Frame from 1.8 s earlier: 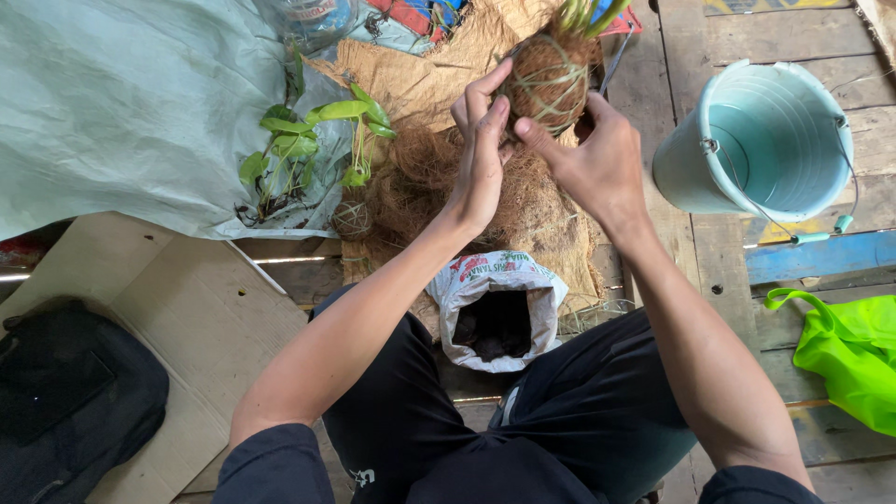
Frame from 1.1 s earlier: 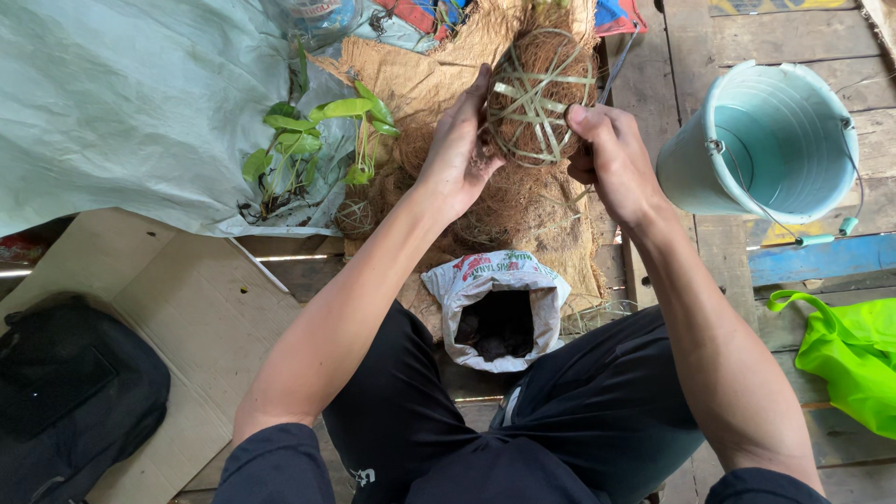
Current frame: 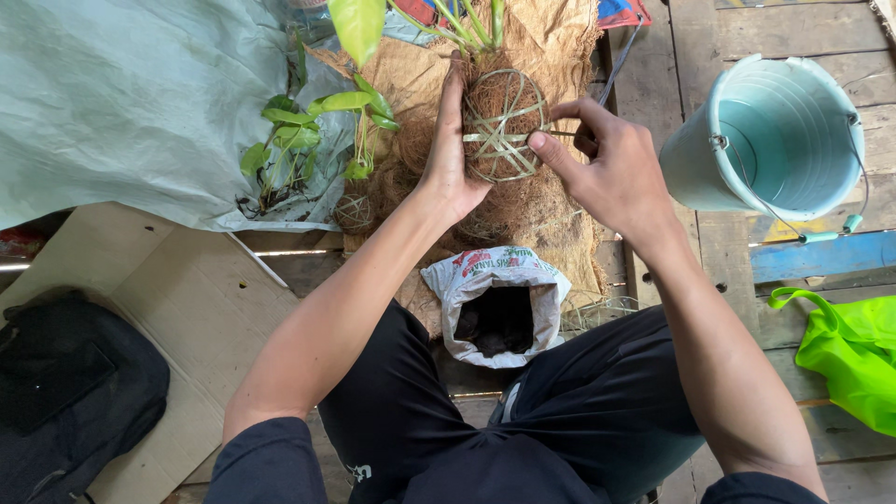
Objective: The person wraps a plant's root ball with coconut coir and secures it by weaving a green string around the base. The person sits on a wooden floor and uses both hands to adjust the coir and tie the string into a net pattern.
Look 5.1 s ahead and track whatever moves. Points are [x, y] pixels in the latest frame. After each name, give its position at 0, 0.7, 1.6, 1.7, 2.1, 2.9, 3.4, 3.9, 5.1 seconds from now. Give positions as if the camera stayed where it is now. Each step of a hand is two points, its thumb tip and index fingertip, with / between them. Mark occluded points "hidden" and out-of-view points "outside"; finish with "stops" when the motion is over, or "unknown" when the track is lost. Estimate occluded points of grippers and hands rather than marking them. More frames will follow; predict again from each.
leafy plant with coir-wrapped root ball: [501, 119] [493, 104] [484, 112] [492, 115] [502, 140] [483, 150] [475, 146] [511, 145] [510, 155]
pale green string: [508, 134] [493, 130] [503, 123] [498, 127] [508, 152] [490, 157] [483, 157] [512, 146] [512, 158]
left hand: [451, 76]/[505, 78] [435, 67]/[474, 53] [429, 77]/[449, 67] [438, 80]/[457, 69] [453, 88]/[507, 97] [426, 86]/[487, 96] [418, 98]/[433, 91] [481, 126]/[492, 107] [489, 132]/[505, 125]
right hand: [534, 141]/[562, 116] [440, 304]/[416, 284] [601, 132]/[591, 113] [627, 107]/[631, 78] [551, 151]/[538, 156] [550, 160]/[552, 164] [518, 192]/[520, 162] [518, 171]/[518, 165] [546, 155]/[540, 175]

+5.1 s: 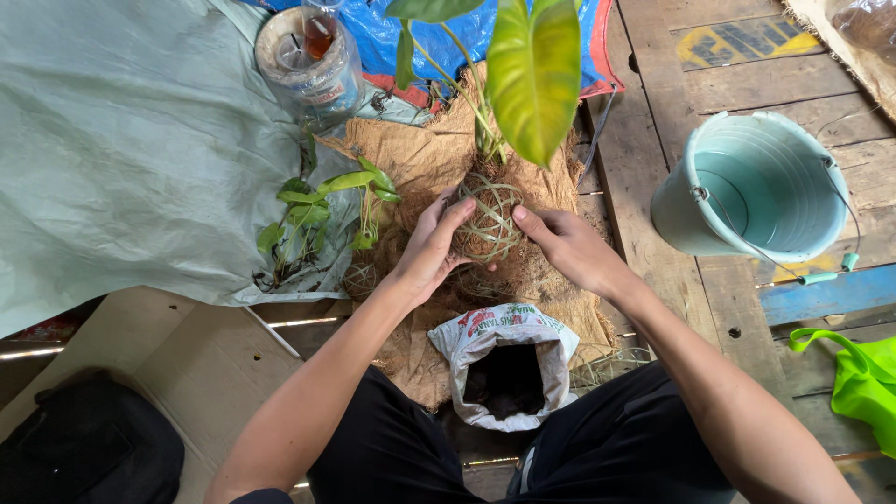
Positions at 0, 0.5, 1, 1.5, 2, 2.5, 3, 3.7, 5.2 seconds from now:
leafy plant with coir-wrapped root ball: [489, 214] [477, 199] [462, 191] [466, 190] [481, 184] [510, 192] [510, 213] [473, 205] [518, 203]
pale green string: [491, 217] [484, 203] [470, 198] [473, 194] [489, 187] [511, 193] [512, 217] [480, 209] [518, 211]
left hand: [466, 198]/[482, 190] [453, 185]/[468, 180] [435, 175]/[457, 170] [442, 179]/[454, 170] [471, 196]/[454, 165] [509, 229]/[465, 170] [492, 196]/[484, 173] [458, 190]/[478, 196] [456, 187]/[482, 189]
right hand: [518, 212]/[520, 229] [536, 201]/[519, 217] [518, 229]/[504, 214] [516, 228]/[503, 212] [514, 223]/[523, 203] [515, 221]/[521, 211] [533, 210]/[536, 231] [539, 215]/[534, 212] [528, 212]/[539, 211]

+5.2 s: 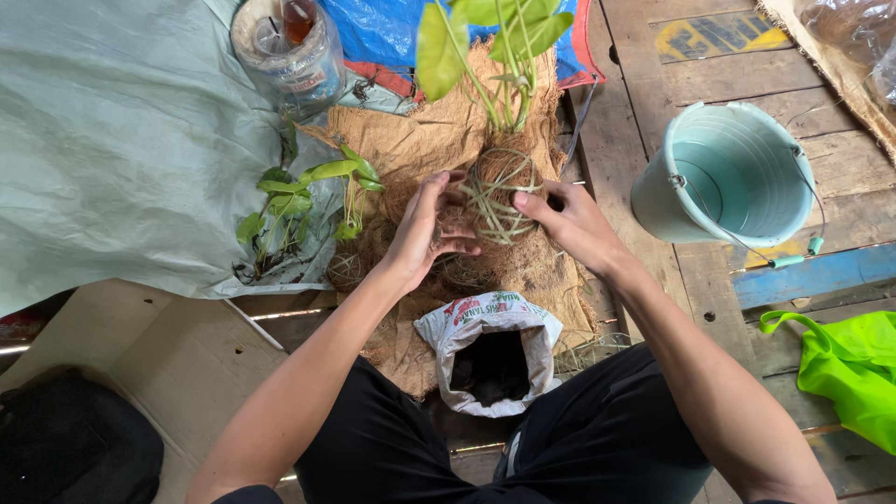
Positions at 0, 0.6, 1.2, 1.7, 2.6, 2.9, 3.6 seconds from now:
leafy plant with coir-wrapped root ball: [504, 192] [468, 218] [472, 210] [493, 224] [482, 221] [474, 214] [484, 215]
pale green string: [504, 200] [469, 226] [476, 218] [493, 226] [489, 227] [484, 220] [486, 221]
left hand: [441, 175]/[467, 178] [427, 176]/[476, 187] [437, 172]/[448, 177] [471, 192]/[481, 196] [446, 186]/[472, 188] [433, 178]/[477, 181] [462, 183]/[475, 185]
right hand: [514, 202]/[525, 201] [500, 236]/[508, 205] [533, 192]/[538, 188] [527, 191]/[531, 189] [559, 163]/[557, 166] [560, 164]/[557, 170] [520, 193]/[523, 194]

